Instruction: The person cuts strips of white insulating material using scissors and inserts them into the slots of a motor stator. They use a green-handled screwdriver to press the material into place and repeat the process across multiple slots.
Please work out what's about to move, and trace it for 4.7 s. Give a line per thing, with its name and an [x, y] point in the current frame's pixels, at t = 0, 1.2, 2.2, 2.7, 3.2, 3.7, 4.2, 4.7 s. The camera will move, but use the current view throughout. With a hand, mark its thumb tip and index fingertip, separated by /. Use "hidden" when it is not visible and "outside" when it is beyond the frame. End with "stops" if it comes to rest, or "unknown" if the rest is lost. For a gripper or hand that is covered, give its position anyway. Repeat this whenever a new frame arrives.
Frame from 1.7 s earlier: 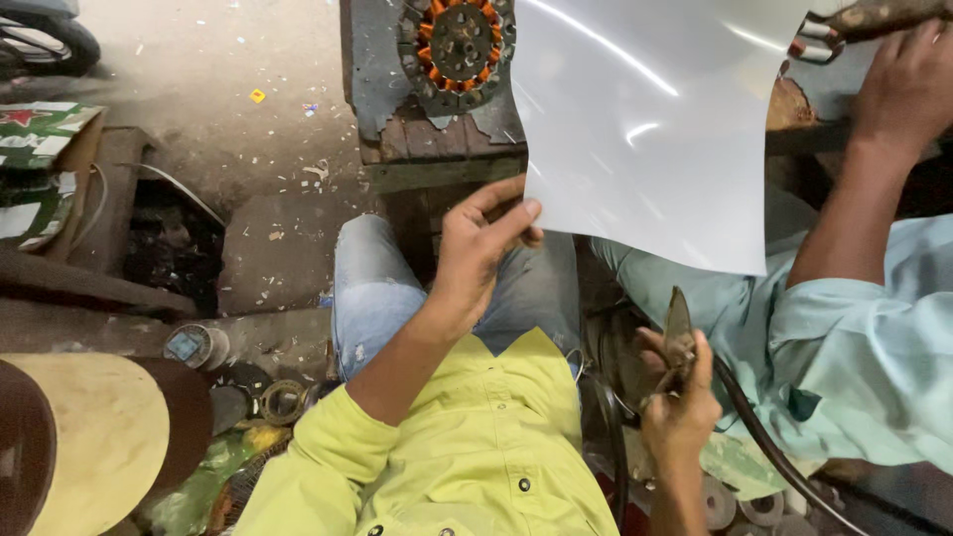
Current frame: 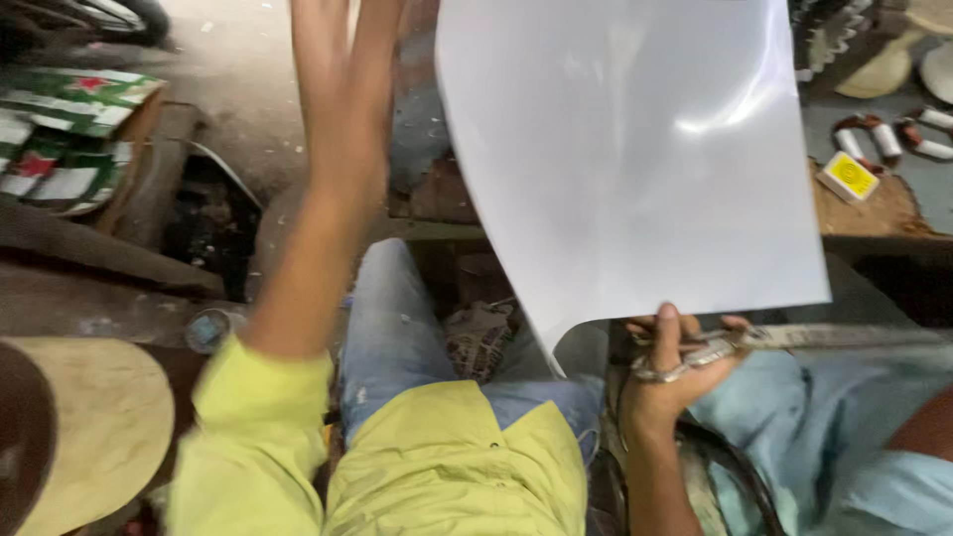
large white insulating sheet: [625, 156] [803, 147] [755, 179] [748, 223] [713, 236] [694, 250] [686, 254] [694, 246]
large metal scissors: [737, 342] [924, 340] [910, 331] [648, 434] [606, 410] [611, 382] stops
left hand: [346, 24]/outside [581, 267]/[591, 248] [578, 291]/[578, 268] [591, 300]/[590, 274] [591, 306]/[589, 274] [595, 311]/[593, 278] [594, 312]/[591, 280] [592, 310]/[583, 285]
right hand: [665, 310]/[721, 312] [850, 300]/[915, 325] [793, 360]/[889, 342] [602, 494]/[636, 435] [582, 485]/[600, 397] [579, 437]/[601, 377] [573, 438]/[602, 371] [570, 434]/[613, 370]

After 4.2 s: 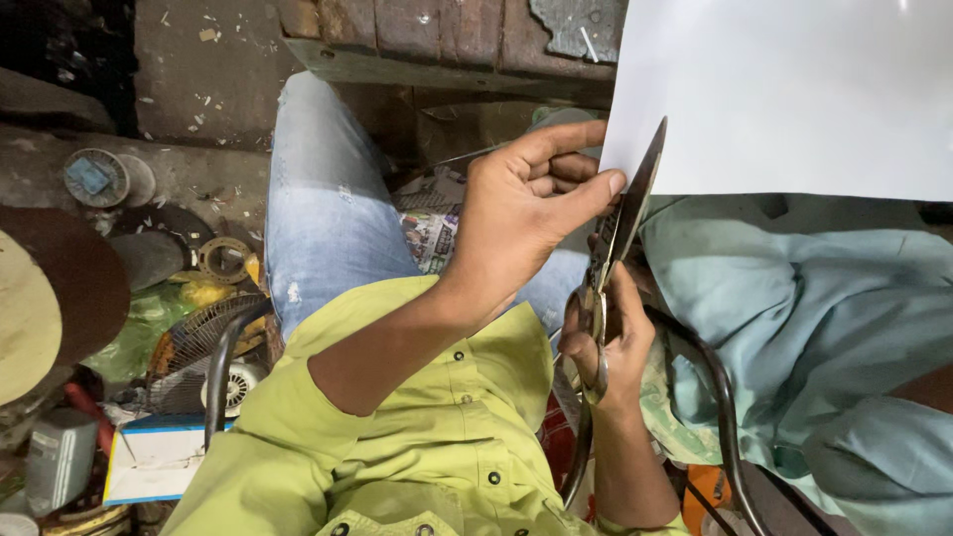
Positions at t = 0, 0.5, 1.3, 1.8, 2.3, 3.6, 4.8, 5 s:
large white insulating sheet: [786, 97] [808, 83] [867, 53] [913, 45] [940, 25] [911, 76] [899, 85] [895, 86]
large metal scissors: [610, 256] [608, 258] [619, 252] [632, 250] [633, 238] [597, 212] [600, 173] [601, 171]
left hand: [616, 182]/[617, 130] [614, 178]/[606, 139] [627, 193]/[635, 124] [633, 205]/[647, 117] [640, 191]/[648, 110] [597, 184]/[600, 69] [591, 176]/[593, 53] [595, 147]/[595, 43]
right hand: [560, 336]/[597, 249] [553, 325]/[613, 250] [563, 328]/[626, 245] [595, 338]/[642, 231] [574, 312]/[638, 235] [556, 294]/[603, 210] [549, 283]/[596, 198] [554, 288]/[596, 202]

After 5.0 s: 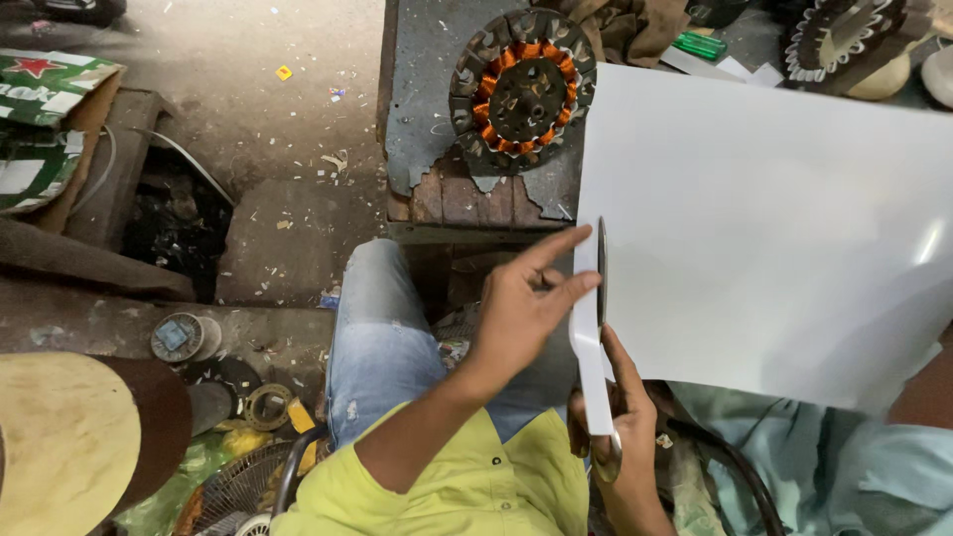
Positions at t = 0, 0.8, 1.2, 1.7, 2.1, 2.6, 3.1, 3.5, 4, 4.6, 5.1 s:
large white insulating sheet: [774, 238] [745, 247] [713, 259] [626, 154] [609, 205] [575, 203] [590, 229] [597, 229] [801, 33] [679, 231] [604, 276]
large metal scissors: [603, 305] [591, 304] [574, 291] [476, 264] [518, 295] [517, 286] [507, 280] [522, 279] [517, 292] [511, 309] [529, 301]
narrow white insulating strip: [588, 345] [575, 361] [568, 378] [483, 312] [524, 377] [513, 377] [518, 378] [508, 383] [540, 117] [528, 388] [555, 410]
left hand: [594, 288]/[582, 226] [585, 310]/[573, 233] [568, 282]/[572, 219] [444, 222]/[406, 152] [489, 298]/[460, 235] [480, 298]/[448, 232] [483, 304]/[454, 234] [497, 320]/[473, 238] outside [504, 319]/[472, 252] [523, 335]/[499, 270]
right hand: [581, 396]/[604, 329] [559, 391]/[592, 322] [540, 403]/[573, 336] [473, 374]/[492, 267] [529, 419]/[541, 338] [517, 403]/[536, 328] [506, 401]/[530, 314] [507, 409]/[536, 325] [584, 178]/[561, 13] [508, 426]/[529, 332] [527, 443]/[546, 363]

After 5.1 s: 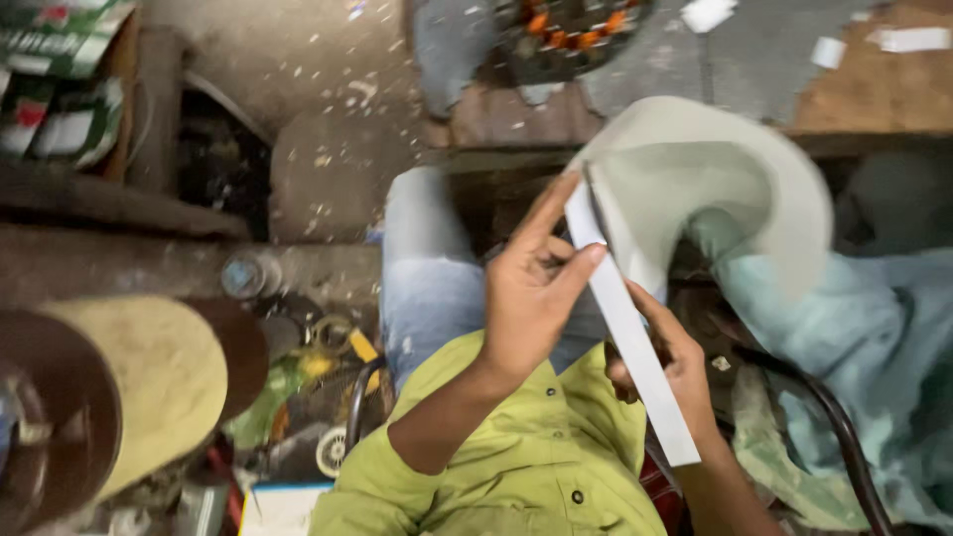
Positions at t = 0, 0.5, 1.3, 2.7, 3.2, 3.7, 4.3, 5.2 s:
large white insulating sheet: [700, 179] [607, 218] [564, 260] [417, 230] [389, 214] [371, 207] [372, 195] [360, 198]
large metal scissors: [599, 216] [545, 272] [504, 288] [357, 277] [316, 266] [284, 257] stops
narrow white insulating strip: [633, 335] [568, 363] [525, 369] [399, 330] [374, 319] [363, 303] [358, 292] [320, 291]
left hand: [596, 254]/[566, 180] [535, 293]/[504, 227] [489, 312]/[452, 250] [351, 299]/[308, 255] [326, 275]/[292, 247] [325, 271]/[287, 244] [329, 272]/[296, 248] [282, 250]/[253, 230]
right hand: [599, 370]/[617, 285] [551, 403]/[563, 320] [529, 413]/[536, 335] [382, 350]/[388, 290] [331, 322]/[330, 269] [295, 305]/[298, 254] [292, 297]/[289, 246] [284, 303]/[288, 254]

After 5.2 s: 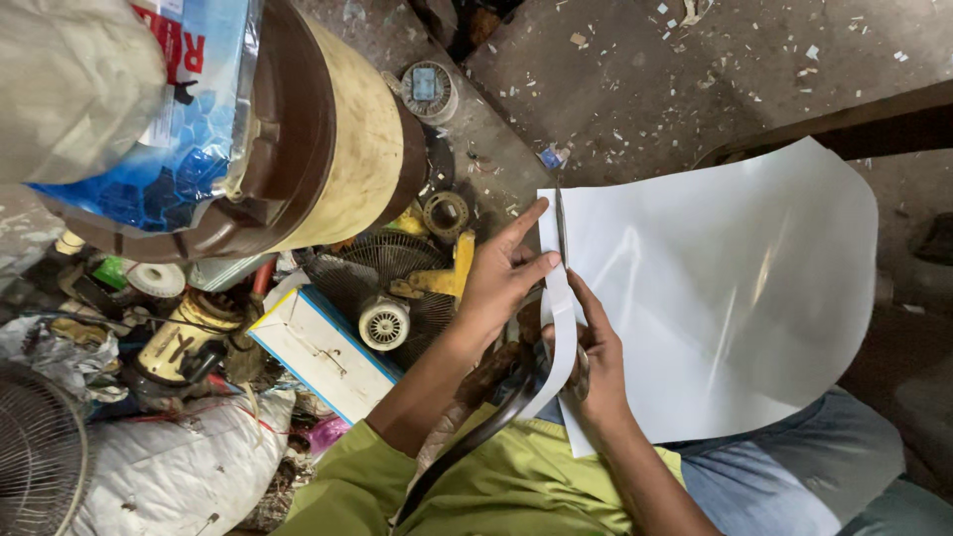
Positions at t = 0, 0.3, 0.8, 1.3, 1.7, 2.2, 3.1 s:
large white insulating sheet: [707, 298] [723, 289] [676, 291] [633, 266] [549, 232] [583, 266] [580, 378]
large metal scissors: [564, 261] [553, 260] [541, 285] [520, 283] [865, 469] outside hidden
narrow white insulating strip: [561, 320] [553, 320] [515, 330] [516, 385] [438, 176] [417, 297] outside
left hand: [570, 250]/[553, 184] [558, 251]/[541, 189] [517, 253]/[518, 237] [549, 230]/[553, 222] [475, 176]/[482, 167] [517, 253]/[508, 190] [386, 518]/[395, 488]
right hand: [532, 316]/[565, 250] [528, 325]/[557, 252] [526, 322]/[556, 262] [509, 342]/[545, 266] outside outside [615, 452]/[598, 423]

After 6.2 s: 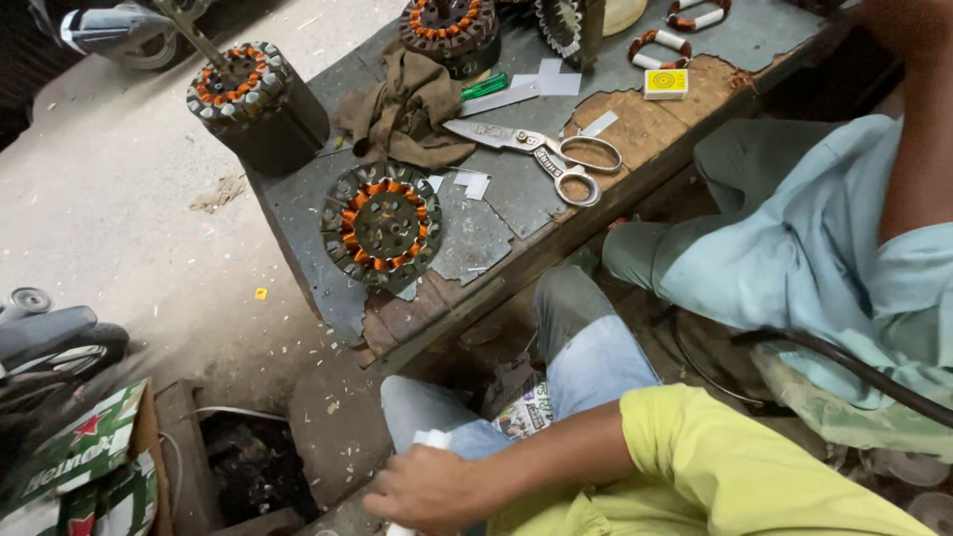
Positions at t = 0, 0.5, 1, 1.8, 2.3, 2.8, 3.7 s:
large white insulating sheet: [424, 447] [383, 481] [336, 520] [154, 516] outside outside outside
narrow white insulating strip: hidden hidden outside [425, 424] [374, 442] [308, 466] [469, 259]
right hand: [416, 524]/[399, 503] [422, 534]/[406, 517] [415, 517]/[370, 448] [433, 426]/[426, 430] [417, 397]/[419, 400] [326, 466]/[325, 474] [537, 143]/[540, 109]

